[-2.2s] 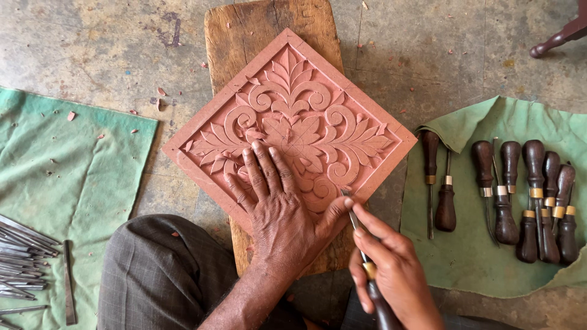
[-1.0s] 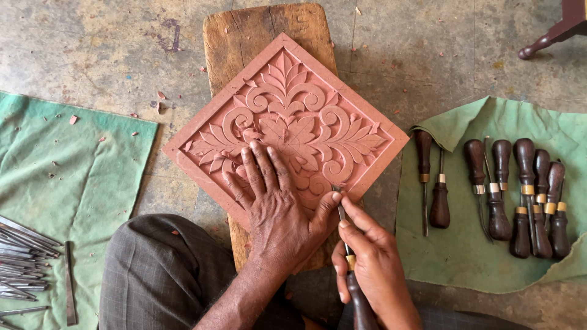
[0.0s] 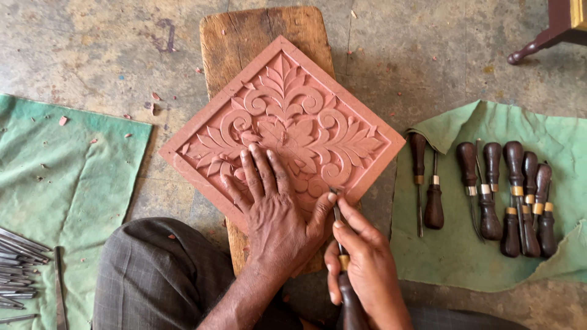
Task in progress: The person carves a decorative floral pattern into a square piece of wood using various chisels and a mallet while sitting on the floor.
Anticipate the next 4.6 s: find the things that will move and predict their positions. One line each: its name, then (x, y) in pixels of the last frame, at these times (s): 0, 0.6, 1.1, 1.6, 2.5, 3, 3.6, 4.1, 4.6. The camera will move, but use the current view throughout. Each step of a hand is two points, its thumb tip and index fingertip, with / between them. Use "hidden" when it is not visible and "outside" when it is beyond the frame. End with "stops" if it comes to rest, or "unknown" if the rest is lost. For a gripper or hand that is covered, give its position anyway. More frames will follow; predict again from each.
dark-handled chisel with brass ferrule: (344, 262) (365, 267) (357, 266) (358, 268) (328, 255) (379, 266) (357, 288) (358, 277) (356, 278)
left hand: (334, 195)/(262, 152) (339, 202)/(260, 153) (336, 200)/(261, 155) (335, 199)/(261, 155) (306, 203)/(267, 154) (344, 184)/(290, 110) (341, 219)/(242, 154) (337, 210)/(242, 151) (340, 213)/(241, 149)
right hand: (339, 223)/(334, 196) (350, 226)/(343, 204) (343, 226)/(335, 204) (345, 226)/(338, 205) (328, 218)/(337, 193) (380, 228)/(385, 190) (348, 248)/(345, 219) (348, 238)/(344, 215) (347, 238)/(342, 209)

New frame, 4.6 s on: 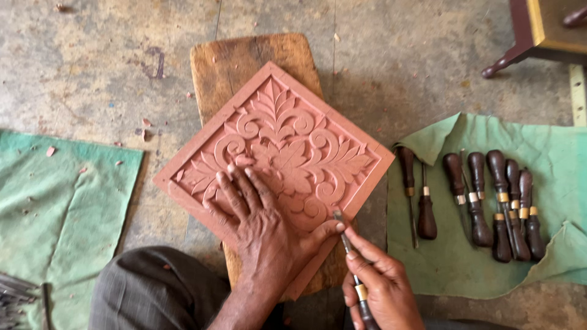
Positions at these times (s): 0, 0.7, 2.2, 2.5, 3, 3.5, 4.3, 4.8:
dark-handled chisel with brass ferrule: (360, 291) (367, 287) (352, 280) (349, 277) (351, 276) (357, 271) (353, 159) (342, 160)
left hand: (341, 228)/(241, 172) (340, 225)/(241, 169) (332, 217)/(242, 168) (331, 216)/(243, 168) (332, 216)/(244, 168) (313, 207)/(285, 162) (327, 194)/(333, 187) (330, 184)/(333, 175)
right hand: (349, 253)/(341, 224) (351, 247)/(341, 222) (340, 241)/(334, 218) (337, 237)/(332, 213) (339, 238)/(334, 213) (358, 237)/(365, 194) (399, 120)/(402, 93) (438, 130)/(474, 83)

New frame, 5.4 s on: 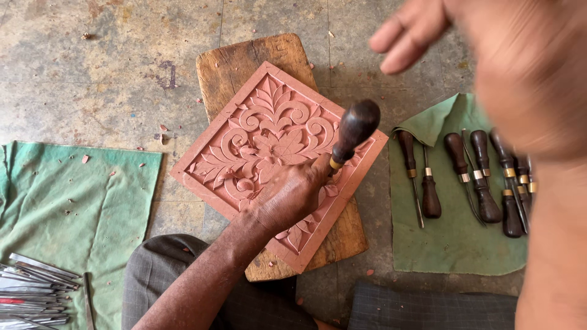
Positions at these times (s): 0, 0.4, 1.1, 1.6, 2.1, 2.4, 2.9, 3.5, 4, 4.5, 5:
dark-handled chisel with brass ferrule: (337, 162) (338, 168) (336, 163) (335, 166) (338, 168) (343, 185) (381, 299) (364, 269) (367, 267) (353, 259) (363, 261)
left hand: (317, 181)/(326, 166) (314, 181)/(330, 162) (316, 184)/(332, 156) (321, 186)/(328, 162) (324, 187)/(324, 176) (321, 192)/(337, 163) (339, 264)/(341, 250) (347, 208)/(254, 158) (344, 205)/(256, 158) (337, 198)/(257, 155) (341, 201)/(258, 157)
right hand: (388, 4)/(394, 45) (279, 48)/(347, 119) (293, 31)/(303, 88) (286, 61)/(351, 119) (283, 70)/(346, 133) (289, 119)/(343, 166) outside/(378, 267) (351, 242)/(348, 212) (352, 237)/(345, 212) (342, 228)/(337, 200) (349, 228)/(340, 205)

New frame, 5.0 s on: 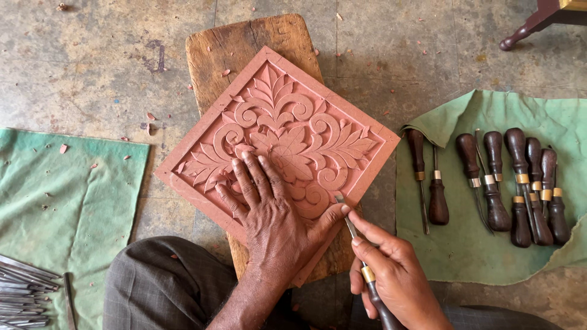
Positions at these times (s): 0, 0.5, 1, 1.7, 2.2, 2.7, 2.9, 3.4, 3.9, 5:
pink carved square panel: (277, 159) (277, 159) (277, 159) (277, 159) (277, 159) (277, 159) (291, 168) (267, 176) (271, 177) (268, 181)
dark-handled chisel with brass ferrule: (368, 274) (355, 274) (364, 268) (355, 268) (342, 261) (410, 282) (414, 289) (435, 321) outside outside
low wooden work stool: (268, 143) (268, 143) (268, 143) (268, 143) (268, 143) (268, 143) (268, 143) (257, 174) (250, 175) (250, 175)
left hand: (346, 209)/(254, 157) (341, 206)/(255, 156) (339, 205)/(255, 156) (334, 205)/(252, 157) (321, 192)/(255, 154) (219, 115)/(159, 95) (215, 122)/(204, 143) (199, 194)/(205, 214) (201, 212)/(208, 230) outside/(349, 276)
right hand: (354, 238)/(343, 210) (345, 238)/(342, 205) (349, 234)/(341, 208) (345, 234)/(340, 202) (336, 225)/(335, 191) (399, 264)/(394, 240) (403, 267)/(396, 248) (426, 299)/(417, 276) (433, 327)/(421, 304) outside/(421, 329)

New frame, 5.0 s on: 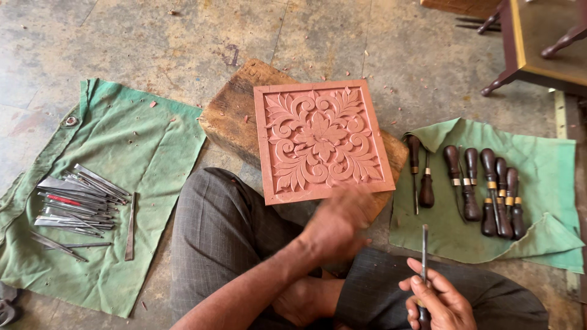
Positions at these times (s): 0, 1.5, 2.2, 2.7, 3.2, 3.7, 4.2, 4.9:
dark-handled chisel with brass ferrule: (423, 293) (374, 237) (377, 234) (370, 229) (369, 228) (375, 237) stops
left hand: (371, 239)/(375, 193) (338, 205)/(267, 150) (340, 202)/(270, 151) stops
right hand: (416, 278)/(412, 265) (362, 236)/(351, 206) (365, 232)/(350, 205) (361, 230)/(347, 202) (359, 228)/(345, 199) (364, 235)/(351, 209) stops

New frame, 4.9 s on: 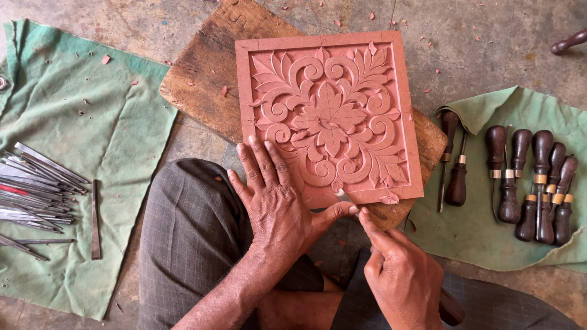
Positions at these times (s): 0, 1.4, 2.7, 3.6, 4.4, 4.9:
dark-handled chisel with brass ferrule: (394, 251) (389, 236) (389, 247) (387, 253) (387, 242) (421, 204)
left hand: (354, 212)/(264, 145) (346, 205)/(260, 145) (357, 203)/(265, 137) (333, 176)/(269, 133) (355, 195)/(272, 139) (344, 178)/(269, 133)
right hand: (379, 244)/(363, 210) (372, 229)/(357, 198) (376, 244)/(362, 210) (377, 244)/(368, 210) (370, 233)/(359, 199) (401, 192)/(381, 166)

